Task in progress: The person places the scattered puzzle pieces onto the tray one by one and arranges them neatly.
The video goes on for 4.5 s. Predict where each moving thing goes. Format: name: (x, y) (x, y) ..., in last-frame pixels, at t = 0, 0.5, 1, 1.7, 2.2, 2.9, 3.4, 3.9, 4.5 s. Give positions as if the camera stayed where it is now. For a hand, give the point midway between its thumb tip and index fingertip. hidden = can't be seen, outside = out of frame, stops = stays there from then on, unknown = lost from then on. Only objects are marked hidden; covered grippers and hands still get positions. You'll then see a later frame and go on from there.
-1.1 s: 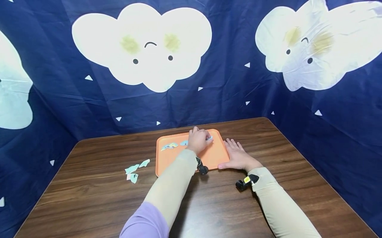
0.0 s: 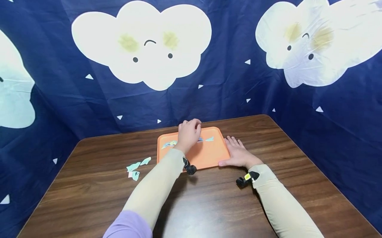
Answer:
light blue puzzle piece with pink corner: (134, 175) (134, 175) (134, 175) (134, 175) (134, 175) (134, 175) (135, 176) (135, 176) (140, 170)
left hand: (195, 125) (171, 131) (151, 138) (136, 154) (130, 162) (127, 172) (128, 178) (128, 177) (131, 171)

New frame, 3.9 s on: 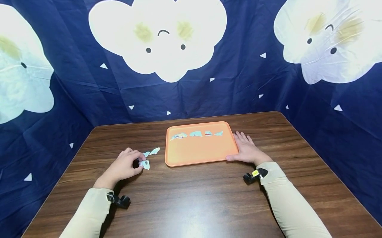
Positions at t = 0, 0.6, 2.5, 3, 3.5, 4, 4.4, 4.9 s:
light blue puzzle piece with pink corner: (144, 165) (149, 159) (176, 146) stops
left hand: (138, 165) (141, 159) (170, 146) (171, 145) (168, 142) (151, 141) (141, 147) (138, 155)

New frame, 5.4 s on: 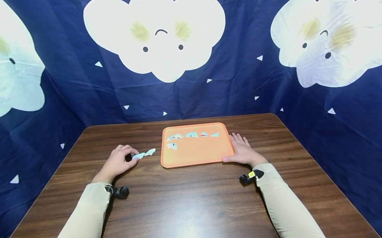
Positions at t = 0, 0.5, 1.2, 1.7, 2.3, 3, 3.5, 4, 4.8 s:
light blue elongated puzzle piece: (138, 156) (138, 156) (141, 151) (153, 148) (167, 145) (179, 144) (183, 144) stops
left hand: (132, 158) (132, 157) (135, 153) (147, 150) (160, 147) (174, 146) (178, 145) (180, 146) (168, 142)

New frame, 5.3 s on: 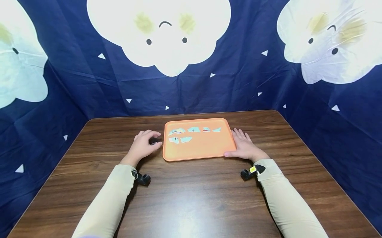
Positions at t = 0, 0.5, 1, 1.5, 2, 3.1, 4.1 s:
small pale blue puzzle piece: (152, 145) (152, 145) (152, 145) (152, 142) (159, 139) (181, 133) hidden
left hand: (155, 140) (150, 144) (147, 146) (148, 144) (154, 140) (178, 134) unknown

